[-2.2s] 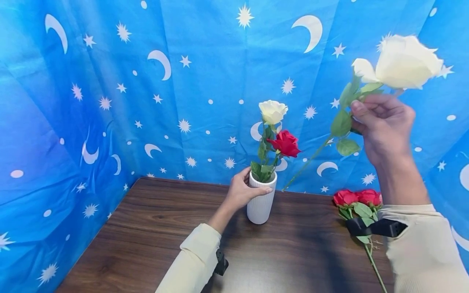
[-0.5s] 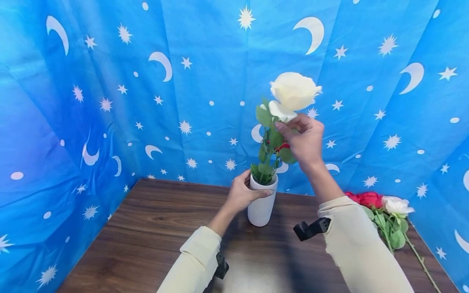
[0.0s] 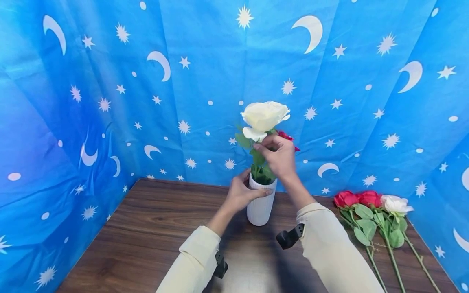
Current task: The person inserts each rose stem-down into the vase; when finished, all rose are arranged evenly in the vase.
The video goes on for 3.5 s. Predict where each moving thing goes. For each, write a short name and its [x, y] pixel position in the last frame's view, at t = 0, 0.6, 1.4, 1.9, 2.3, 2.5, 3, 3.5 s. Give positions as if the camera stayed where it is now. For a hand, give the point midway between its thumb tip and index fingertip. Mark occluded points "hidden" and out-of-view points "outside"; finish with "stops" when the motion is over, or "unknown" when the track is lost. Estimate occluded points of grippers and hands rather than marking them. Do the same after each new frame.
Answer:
cream-white rose: [265, 117] [253, 130] stops
right hand: [260, 146] [256, 155] [267, 155] [299, 166] [343, 179] [358, 181] [370, 192] [360, 207]

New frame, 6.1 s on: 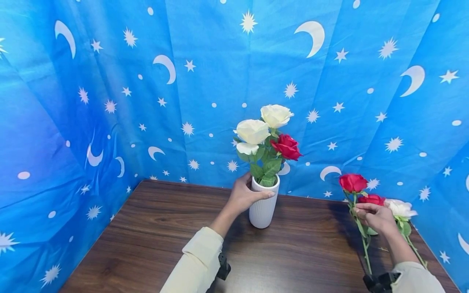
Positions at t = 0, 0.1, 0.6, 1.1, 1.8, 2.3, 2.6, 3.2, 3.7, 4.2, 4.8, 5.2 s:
red rose: [353, 184] [354, 181] [354, 170] [360, 161] [359, 149] [365, 131] [372, 119] [394, 99] [400, 80] [364, 86] [321, 102] [313, 105]
right hand: [356, 209] [356, 208] [357, 196] [355, 185] [351, 174] [351, 159] [351, 149] [350, 125] [346, 104] [325, 110] [298, 126] [294, 129]

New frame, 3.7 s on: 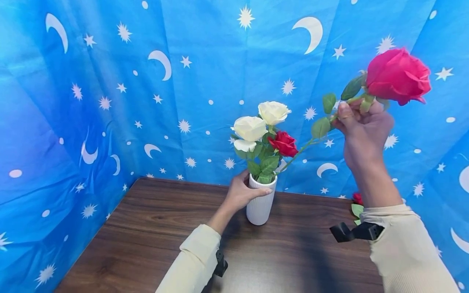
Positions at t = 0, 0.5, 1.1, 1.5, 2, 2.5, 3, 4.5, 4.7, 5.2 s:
red rose: [398, 77] [361, 83] [318, 99] [311, 103] [285, 126] [275, 140] stops
right hand: [344, 102] [322, 108] [296, 124] [292, 126] [276, 148] [270, 159] [269, 162] [288, 164] [297, 166] [315, 174]

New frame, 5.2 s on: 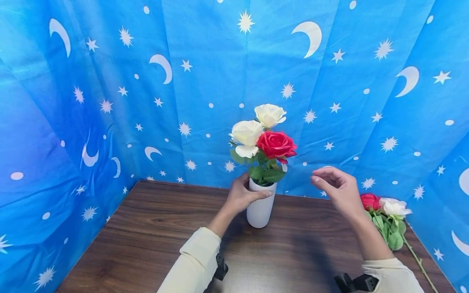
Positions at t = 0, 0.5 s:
right hand: [315, 176] [348, 176]

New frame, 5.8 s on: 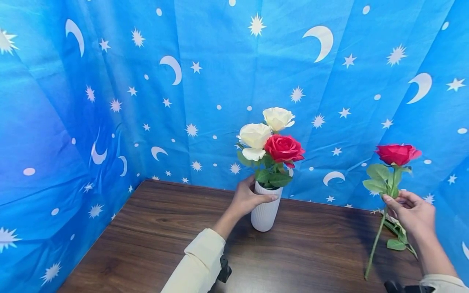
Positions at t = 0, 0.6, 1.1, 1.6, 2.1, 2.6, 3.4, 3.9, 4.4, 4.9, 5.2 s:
red rose: [398, 155] [413, 135] [432, 116] [446, 93] [467, 65] [465, 53] [427, 66] [363, 94] [326, 126] [317, 123] [301, 134]
right hand: [389, 195] [389, 178] [389, 161] [388, 144] [392, 115] [375, 100] [347, 108] [319, 127] [296, 152] [293, 154] [286, 162]

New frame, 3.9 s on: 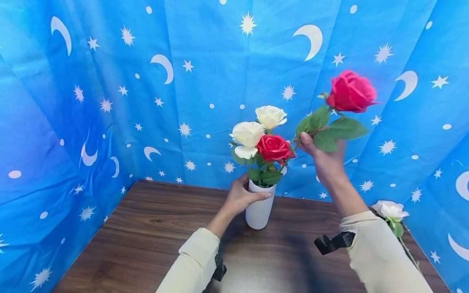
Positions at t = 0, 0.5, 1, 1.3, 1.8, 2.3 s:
red rose: [352, 92] [317, 124] [308, 120] [293, 132] [297, 139] [309, 141]
right hand: [310, 125] [288, 150] [286, 152] [279, 160] [282, 167] [286, 174]

